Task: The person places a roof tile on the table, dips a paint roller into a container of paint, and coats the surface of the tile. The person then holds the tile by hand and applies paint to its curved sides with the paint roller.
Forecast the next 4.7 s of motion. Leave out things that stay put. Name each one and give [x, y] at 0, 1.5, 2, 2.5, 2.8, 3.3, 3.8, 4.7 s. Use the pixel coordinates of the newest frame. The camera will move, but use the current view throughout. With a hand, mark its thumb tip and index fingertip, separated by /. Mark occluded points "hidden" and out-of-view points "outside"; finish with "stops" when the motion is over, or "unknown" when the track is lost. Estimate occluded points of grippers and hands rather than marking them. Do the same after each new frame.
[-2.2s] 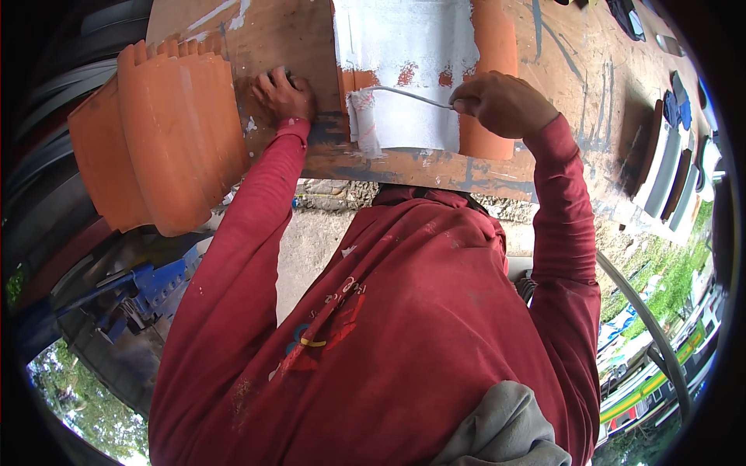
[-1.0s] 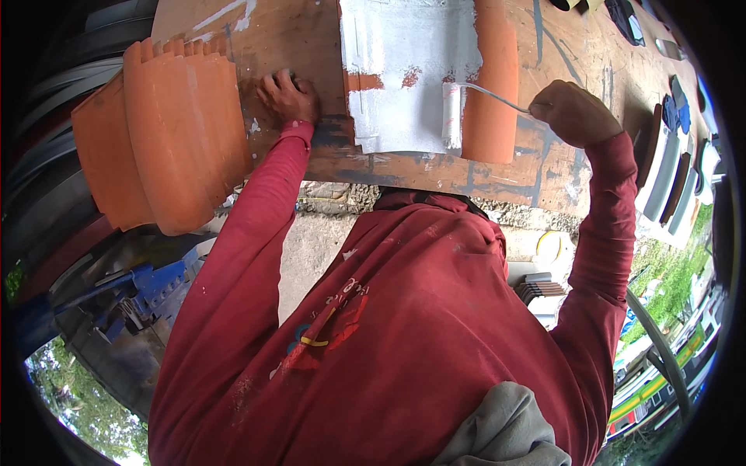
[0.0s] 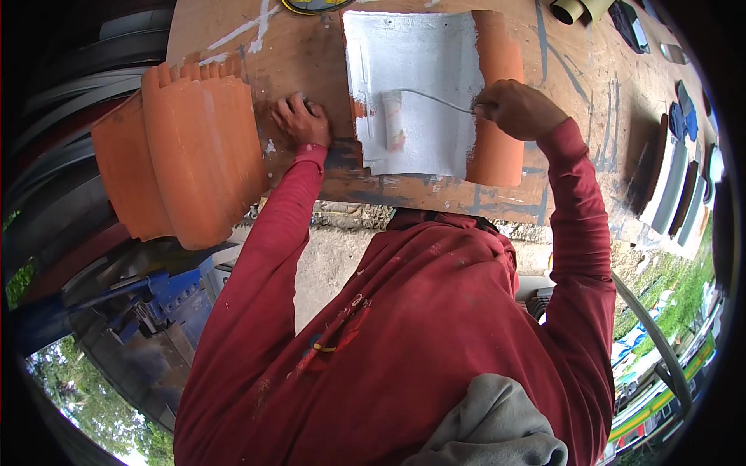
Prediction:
small paint roller with black handle: [434, 99] [429, 97] [428, 90] [485, 55] [512, 43] [513, 91] [504, 157] [487, 170]
right hand: [483, 110]/[483, 109] [472, 114]/[470, 112] [473, 114]/[473, 116] [510, 135]/[500, 125] [498, 91]/[493, 84] [494, 141]/[493, 131] [494, 218]/[498, 201] [548, 182]/[543, 163]

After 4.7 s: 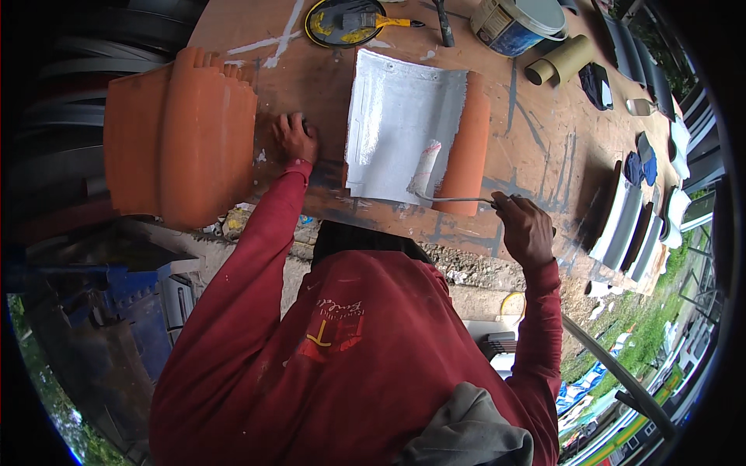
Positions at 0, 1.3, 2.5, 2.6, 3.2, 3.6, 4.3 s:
small paint roller with black handle: [452, 199] [470, 215] [491, 129] [496, 113] [459, 243] [479, 189] [483, 121]
right hand: [504, 211]/[501, 195] [513, 235]/[511, 224] [477, 156]/[465, 158] [481, 139]/[470, 142] [439, 282]/[441, 275] [465, 223]/[452, 221] [471, 148]/[459, 153]

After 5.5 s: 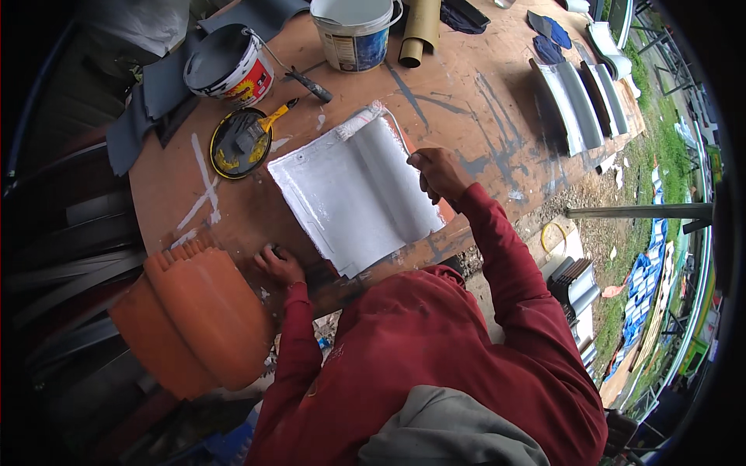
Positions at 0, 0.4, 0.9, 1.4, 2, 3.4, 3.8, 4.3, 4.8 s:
small paint roller with black handle: [399, 132] [434, 179] [453, 230] [443, 231] [433, 164] [441, 171] [427, 140] [465, 204] [483, 207]
left hand: [278, 250]/[270, 246] [277, 250]/[270, 246] [273, 247]/[266, 244] [273, 249]/[266, 247] [275, 250]/[268, 247] [270, 252]/[263, 251] [269, 251]/[262, 253] [266, 253]/[263, 252] [300, 255]/[300, 257]
right hand: [416, 161]/[417, 174] [451, 214]/[446, 214] [464, 273]/[462, 264] [459, 270]/[460, 259] [457, 192]/[456, 204] [463, 186]/[456, 199] [450, 153]/[440, 169] [494, 221]/[483, 235] [506, 229]/[493, 239]

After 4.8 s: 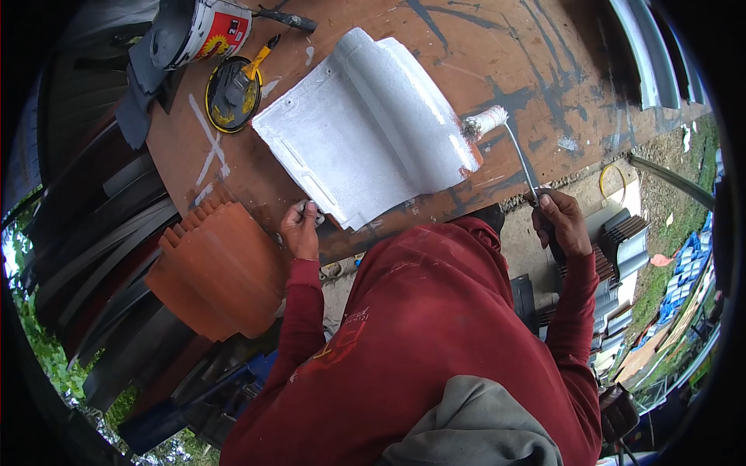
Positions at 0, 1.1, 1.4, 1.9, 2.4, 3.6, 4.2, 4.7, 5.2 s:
small paint roller with black handle: [521, 157] [501, 161] [518, 216] [481, 130] [510, 184] [481, 174] [370, 181] [376, 159] [547, 126]
curved clay roof tile with white coating: [364, 130] [364, 130] [364, 130] [364, 130] [364, 130] [364, 132] [351, 126] [342, 122] [341, 115]
left hand: [309, 202]/[312, 203] [305, 205]/[305, 206] [307, 201]/[306, 202] [310, 195]/[311, 196] [310, 190]/[310, 193] [305, 203]/[345, 196] [214, 202]/[290, 179] [201, 197]/[273, 180] [197, 195]/[275, 165]
right hand: [547, 194]/[530, 200] [532, 187]/[524, 203] [544, 240]/[536, 255] [502, 164]/[496, 180] [522, 228]/[519, 226] [496, 234]/[495, 219] [444, 238]/[432, 219] [455, 216]/[446, 195] [588, 196]/[588, 173]

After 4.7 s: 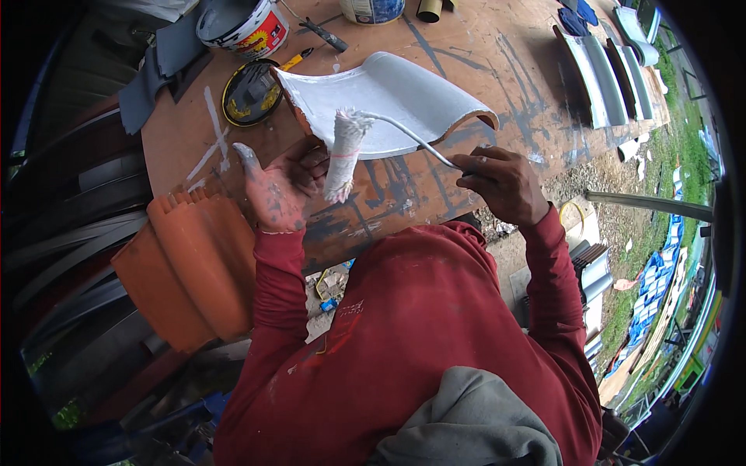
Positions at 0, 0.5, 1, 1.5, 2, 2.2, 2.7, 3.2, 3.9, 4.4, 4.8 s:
small paint roller with black handle: [408, 133] [525, 126] [517, 121] [525, 148] [522, 147] [525, 149] [504, 113] [405, 119] [416, 155] [505, 150] [488, 154]
curved clay roof tile with white coating: [380, 106] [376, 104] [381, 108] [380, 114] [380, 115] [384, 108] [384, 103] [383, 107] [369, 132] [368, 135] [365, 138]
left hand: [230, 146]/[318, 135] [226, 144]/[314, 131] [224, 146]/[307, 131] [228, 154]/[304, 146] [233, 161]/[309, 152] [228, 151]/[310, 140] [227, 149]/[311, 131] [232, 156]/[311, 139] [262, 207]/[312, 200] [277, 210]/[325, 201] [288, 209]/[334, 203]
right hand: [467, 181]/[462, 162] [560, 172]/[557, 156] [551, 159]/[545, 146] [537, 186]/[532, 178] [530, 188]/[525, 178] [533, 193]/[528, 185] [534, 157]/[527, 141] [467, 164]/[459, 143] [464, 159]/[460, 152] [542, 161]/[540, 153] [529, 168]/[526, 162]

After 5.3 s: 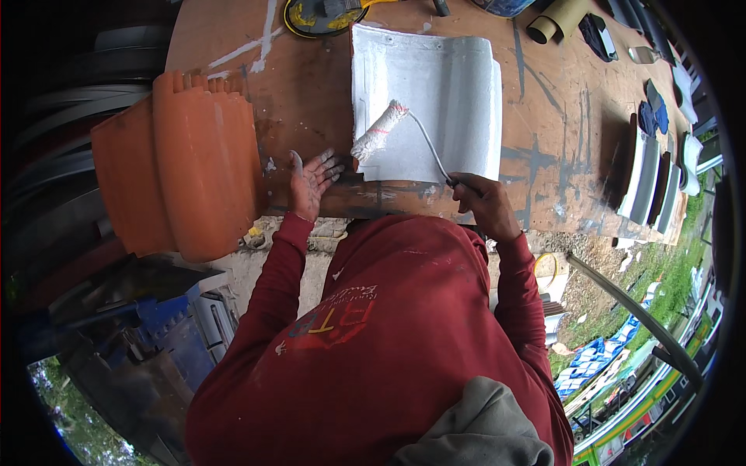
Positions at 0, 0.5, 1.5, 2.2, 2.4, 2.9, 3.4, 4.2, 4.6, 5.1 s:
small paint roller with black handle: [428, 140] [407, 120] [427, 185] outside [545, 9] [536, 16] stops
curved clay roof tile with white coating: [425, 106] [425, 106] [425, 106] [425, 106] [425, 106] [425, 106] [421, 107] [535, 128] [632, 229] [635, 281]
left hand: [290, 153]/[332, 155] [298, 170]/[313, 168] [302, 172]/[323, 170] [298, 170]/[307, 170] [286, 181]/[302, 176] [320, 187]/[337, 177] [323, 189]/[341, 177] [379, 153]/[411, 154] [576, 176]/[561, 185] [624, 238]/[603, 242]
right hand: [461, 186]/[452, 177] [419, 177]/[417, 165] [448, 237]/[445, 221] [535, 23]/[543, 13] [512, 41]/[519, 26] [532, 111]/[521, 109] [489, 27]/[481, 36] [622, 107]/[609, 101] [677, 256]/[665, 250] [664, 301]/[656, 296]

